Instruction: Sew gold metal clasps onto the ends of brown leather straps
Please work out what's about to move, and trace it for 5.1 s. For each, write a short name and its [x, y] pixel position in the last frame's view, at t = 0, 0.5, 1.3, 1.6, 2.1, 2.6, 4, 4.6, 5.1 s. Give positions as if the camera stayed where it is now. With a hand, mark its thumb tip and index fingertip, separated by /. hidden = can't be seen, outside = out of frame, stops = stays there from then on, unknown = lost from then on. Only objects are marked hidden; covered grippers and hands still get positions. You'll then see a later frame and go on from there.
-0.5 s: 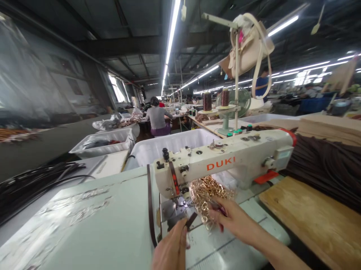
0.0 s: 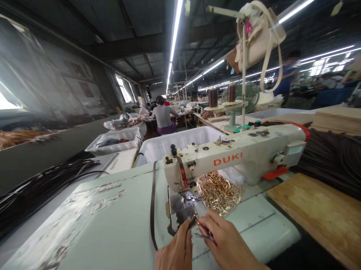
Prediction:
brown leather strap: [153, 232] [148, 238] [150, 239] [151, 235] [155, 223] [155, 212] [167, 205] hidden hidden
gold metal clasp: [196, 219] [190, 232] [189, 247] [194, 241] [193, 228] [190, 228] [190, 218] hidden hidden
small thread snips: [208, 235] [194, 252] [205, 238] [202, 236] [201, 227] [203, 219] [191, 211] hidden hidden
left hand: [186, 234]/[190, 220] [180, 247]/[189, 237] [186, 256]/[189, 259] [185, 246]/[189, 252] [188, 234]/[191, 230] [187, 228]/[188, 236] [177, 218]/[185, 210] [175, 211]/[183, 203] unknown
right hand: [208, 231]/[199, 231] [199, 240]/[191, 235] [196, 242]/[191, 248] [194, 253]/[194, 247] [192, 236]/[200, 243] [192, 231]/[195, 234] [191, 211]/[188, 212] [192, 210]/[190, 208] [188, 209]/[189, 210]

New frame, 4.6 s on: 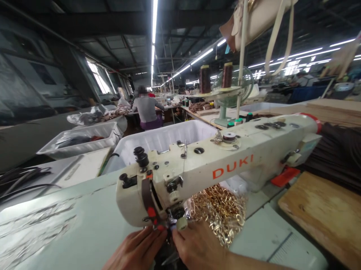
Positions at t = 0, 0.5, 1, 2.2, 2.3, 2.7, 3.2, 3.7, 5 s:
gold metal clasp: hidden hidden hidden [172, 247] [171, 246] [169, 244] [168, 242] [165, 245] hidden
small thread snips: hidden hidden hidden [182, 242] [181, 241] [181, 238] [177, 238] [177, 226] hidden
right hand: [179, 242]/[176, 239] [173, 242]/[175, 244] [175, 242]/[175, 241] [185, 233]/[177, 235] [185, 232]/[182, 237] [183, 228]/[184, 232] [183, 227]/[172, 223] [182, 225]/[178, 225] [167, 260]/[164, 265]

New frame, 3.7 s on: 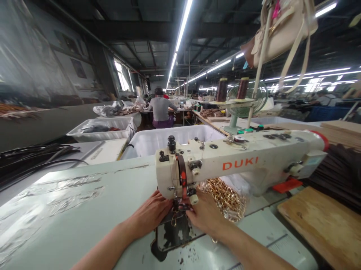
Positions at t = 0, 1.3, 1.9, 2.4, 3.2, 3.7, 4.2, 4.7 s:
brown leather strap: hidden [158, 190] [143, 193] [145, 192] [144, 190] [146, 191] [143, 214] [138, 212]
left hand: [172, 206]/[173, 212] [172, 210]/[173, 215] [169, 211]/[174, 207] [171, 209]/[176, 206] [171, 207]/[175, 207] [171, 206]/[175, 205] [177, 228]/[172, 245] [168, 209]/[169, 215]
right hand: [189, 208]/[185, 208] [174, 232]/[172, 235] [194, 203]/[191, 202] [193, 203]/[189, 207] [196, 204]/[190, 209] [194, 204]/[190, 210] [184, 205]/[186, 202] [180, 213]/[178, 205]

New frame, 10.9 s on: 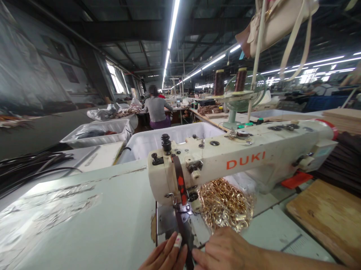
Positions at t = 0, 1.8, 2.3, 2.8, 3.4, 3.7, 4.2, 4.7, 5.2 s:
brown leather strap: [185, 236] [185, 237] [185, 238] [181, 228] [177, 211] stops
right hand: [195, 268]/[201, 260] [196, 265]/[199, 258] [196, 267]/[200, 259] [195, 267]/[201, 260] [198, 256]/[199, 255] [197, 262]/[200, 257] [197, 268]/[201, 262] stops

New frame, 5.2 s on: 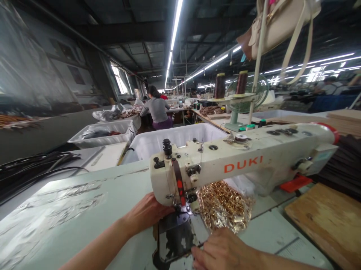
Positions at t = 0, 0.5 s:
left hand: [174, 209]/[178, 204] [169, 213]/[175, 211]

